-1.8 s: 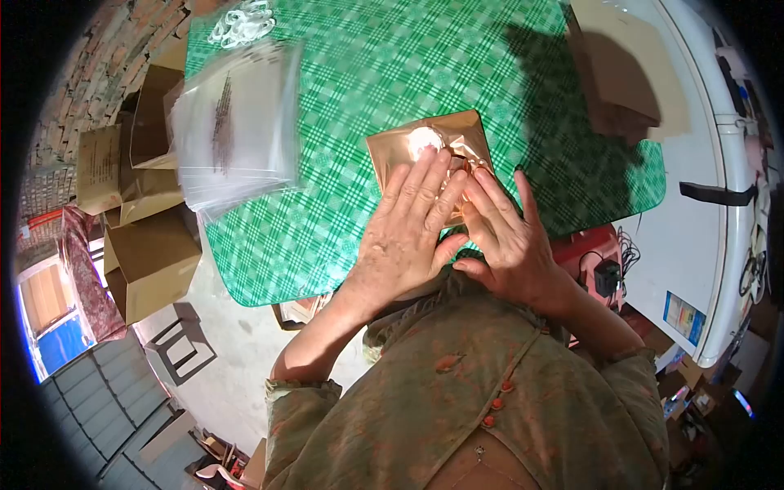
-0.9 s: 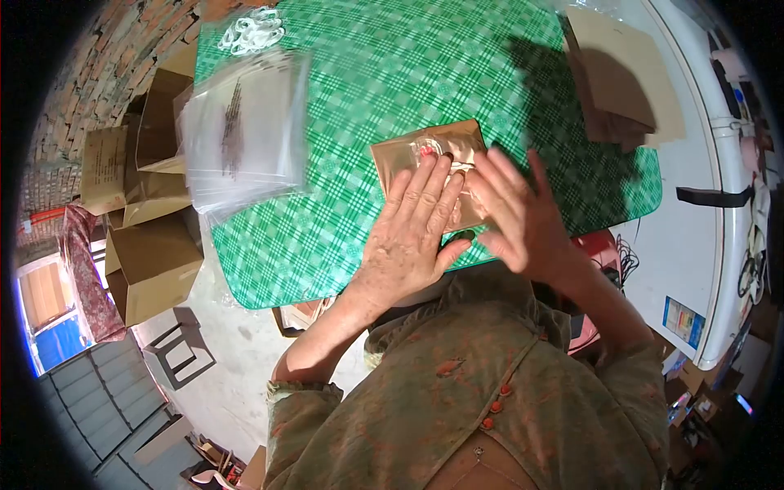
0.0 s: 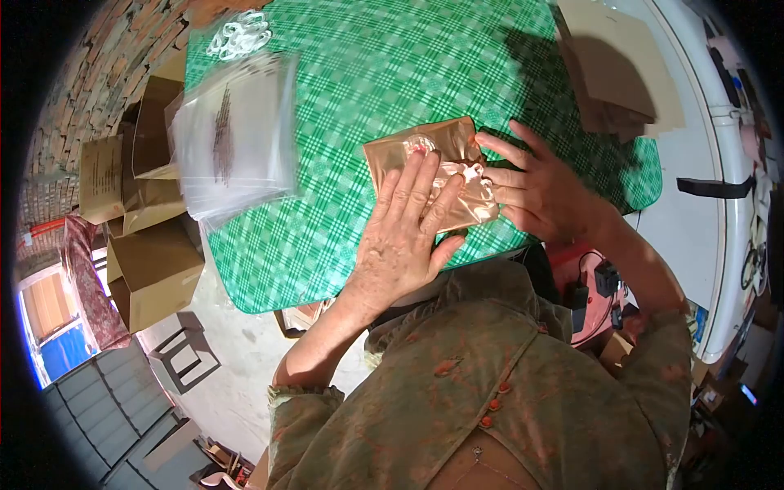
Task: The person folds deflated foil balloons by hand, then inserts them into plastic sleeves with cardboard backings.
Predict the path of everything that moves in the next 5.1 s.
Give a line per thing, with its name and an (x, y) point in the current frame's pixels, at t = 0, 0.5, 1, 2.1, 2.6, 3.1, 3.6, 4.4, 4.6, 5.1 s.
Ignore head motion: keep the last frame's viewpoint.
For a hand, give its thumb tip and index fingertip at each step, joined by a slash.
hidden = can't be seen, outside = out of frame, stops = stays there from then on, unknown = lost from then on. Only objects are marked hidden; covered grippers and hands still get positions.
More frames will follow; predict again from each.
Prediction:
folded copper foil balloon: (429, 176) (427, 176) (423, 175) (423, 177) (419, 178) (426, 178) (431, 181) (452, 208) (455, 227) (454, 240)
right hand: (508, 205)/(493, 192) (492, 197)/(492, 181) (481, 185)/(478, 163) (456, 255)/(460, 175) (435, 198)/(423, 133) (460, 131)/(467, 122) (441, 127)/(459, 122) (495, 231)/(496, 225) (484, 256)/(486, 254) (486, 268)/(490, 272)

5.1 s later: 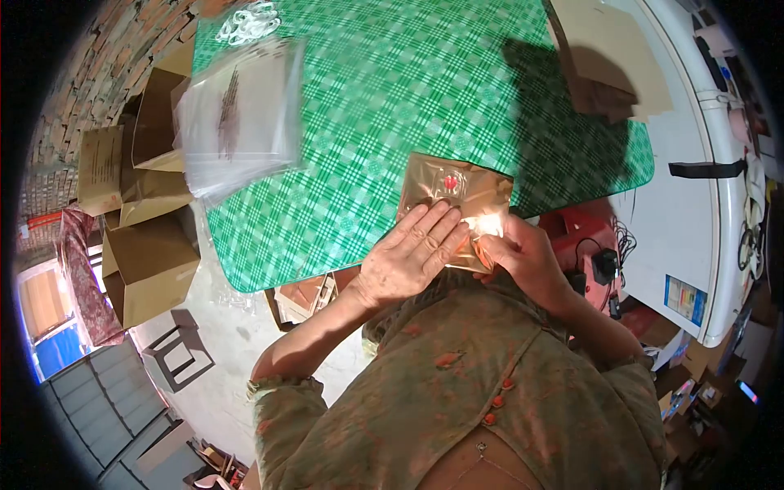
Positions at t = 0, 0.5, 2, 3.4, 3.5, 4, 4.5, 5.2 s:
folded copper foil balloon: (453, 211) (419, 180) (409, 187) (375, 181) (375, 182) (291, 200) (313, 211) (320, 191)
cardboard backing card: (612, 55) (612, 55) (612, 55) (617, 47) (618, 46) (435, 123) (410, 145) (410, 145)
left hand: (436, 250)/(463, 224) (389, 205)/(403, 198) (363, 207)/(380, 190) (326, 209)/(343, 190) (326, 209)/(343, 190) (254, 237)/(271, 214) (274, 225)/(285, 200) (284, 195)/(295, 188)
right hand: (486, 238)/(489, 244) (489, 194)/(477, 172) (679, 340)/(628, 303) (604, 88)/(606, 73) (623, 91)/(623, 75) (443, 205)/(432, 180) (273, 14)/(278, 12) (345, 29)/(347, 26)

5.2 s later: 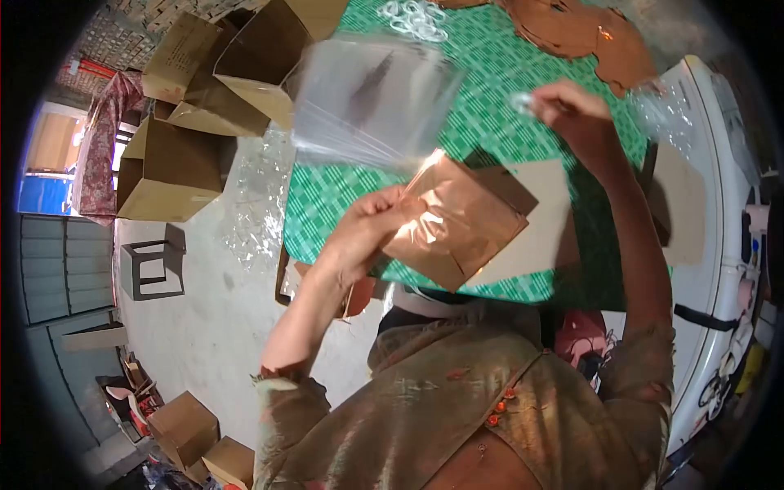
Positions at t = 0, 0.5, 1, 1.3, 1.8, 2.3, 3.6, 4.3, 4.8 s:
folded copper foil balloon: (454, 220) (505, 241) (486, 265) (501, 254) (527, 225) (518, 223) (506, 223) stops
cardboard backing card: (514, 223) (514, 223) (519, 216) (516, 212) (490, 213) stops
small white ribbon coil: (524, 103) (534, 166) (537, 220) hidden hidden hidden hidden hidden hidden
left hand: (423, 207)/(430, 205) (494, 216)/(498, 211) (487, 246)/(482, 231) (504, 229)/(497, 219) (538, 202)/(529, 192) (523, 196)/(522, 183) (510, 194)/(500, 173) (490, 181)/(480, 165) (535, 251)/(524, 192)
right hand: (536, 107)/(534, 102) (562, 212)/(555, 197) (583, 222)/(576, 212) (580, 213)/(574, 203) (568, 224)/(571, 203) (529, 235)/(541, 194) (499, 233)/(524, 174) (496, 232)/(520, 176) (504, 223)/(517, 177)

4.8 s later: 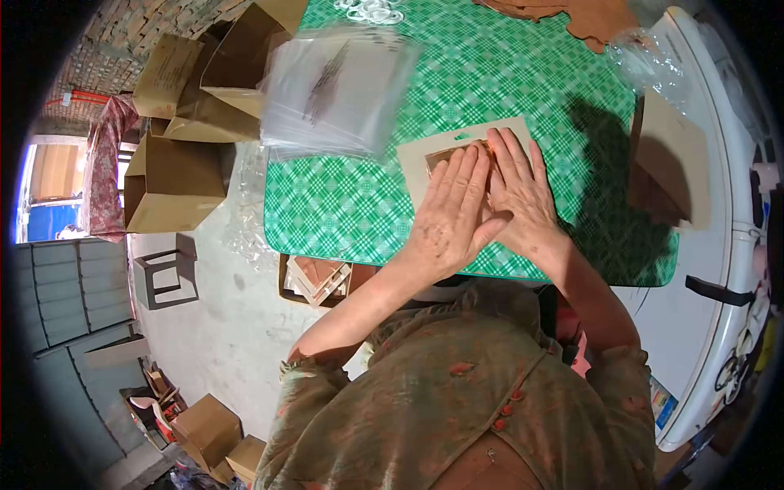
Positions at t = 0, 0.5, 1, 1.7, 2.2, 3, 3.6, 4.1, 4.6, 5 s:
folded copper foil balloon: (473, 194) (469, 191) (492, 189) (494, 257) (492, 258) (499, 255) (531, 254) (569, 270) (564, 269) (562, 264)
cardboard backing card: (469, 187) (469, 187) (476, 181) (480, 246) (479, 244) (498, 242) (526, 238) (561, 258) (553, 254) (549, 249)
clear plastic sleeve: hidden hidden hidden hidden hidden (337, 88) (393, 88) (473, 121) (488, 117) (481, 115)
left hand: (504, 221)/(484, 158) (507, 215)/(473, 152) (499, 209)/(482, 156) (497, 279)/(499, 227) (496, 275)/(497, 228) (368, 104)/(360, 92) (386, 94)/(375, 93) (460, 173)/(465, 157) (496, 144)/(481, 136) (507, 185)/(502, 153)
right hand: (475, 195)/(482, 145) (482, 189)/(484, 144) (529, 140)/(526, 104) (543, 322)/(545, 309) (476, 302)/(493, 260) (506, 282)/(490, 273) (549, 280)/(511, 285) (567, 306)/(562, 289) (567, 306)/(546, 297) (556, 312)/(561, 288)

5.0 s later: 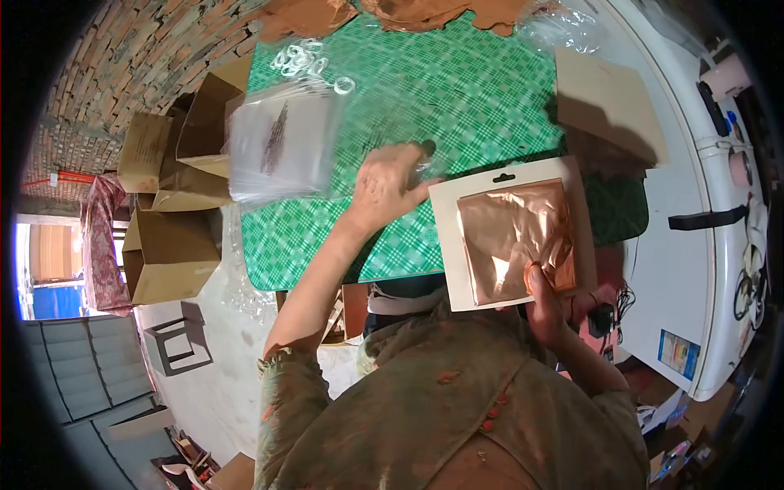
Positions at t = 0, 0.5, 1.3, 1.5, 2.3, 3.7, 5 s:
folded copper foil balloon: (517, 241) (505, 239) (471, 244) (466, 245) (489, 282) (541, 229) (586, 222)
cardboard backing card: (512, 235) (502, 229) (480, 230) (478, 234) (506, 262) (534, 223) (581, 214)
clear plastic sleeve: (390, 129) (388, 134) (369, 142) (369, 142) (369, 142) (369, 142) (406, 160)
left hand: (436, 183)/(423, 156) (403, 189)/(405, 180) (388, 222)/(376, 186) (424, 227)/(413, 190) (444, 276)/(434, 242) (409, 210)/(391, 196) (376, 156)/(369, 131)
right hand: (524, 290)/(522, 265) (514, 288)/(514, 265) (478, 283)/(472, 270) (474, 284)/(467, 274) (479, 298)/(468, 297) (550, 255)/(520, 258) (590, 252)/(559, 250)

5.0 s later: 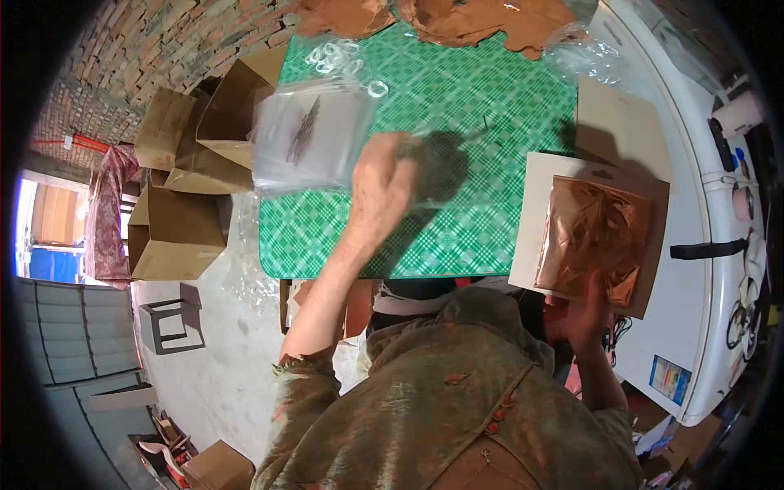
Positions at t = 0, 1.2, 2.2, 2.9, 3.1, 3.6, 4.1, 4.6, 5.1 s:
folded copper foil balloon: (593, 241) (583, 237) (579, 231) (612, 235) (625, 230) (629, 225) (623, 227) (617, 224) (614, 227)
cardboard backing card: (589, 234) (579, 230) (573, 224) (605, 226) (618, 218) (620, 216) (615, 215) (609, 215) (607, 219)
clear plastic sleeve: (441, 165) hidden hidden (453, 229) (441, 233) (473, 207) (462, 138) (461, 160) (468, 189)
left hand: (408, 160)/(403, 135) (411, 192)/(400, 155) (348, 134)/(323, 110) (467, 302)/(477, 241) (438, 287)/(451, 245) (415, 222)/(416, 219) (421, 170)/(407, 177) (463, 198)/(468, 155) (467, 211)/(469, 177)
right hand: (595, 270)/(566, 266) (590, 267)/(564, 254) (589, 260)/(561, 248) (586, 276)/(603, 250) (617, 268)/(616, 245) (628, 259)/(612, 238) (624, 263)/(608, 241) (616, 262)/(597, 240) (587, 268)/(592, 251)

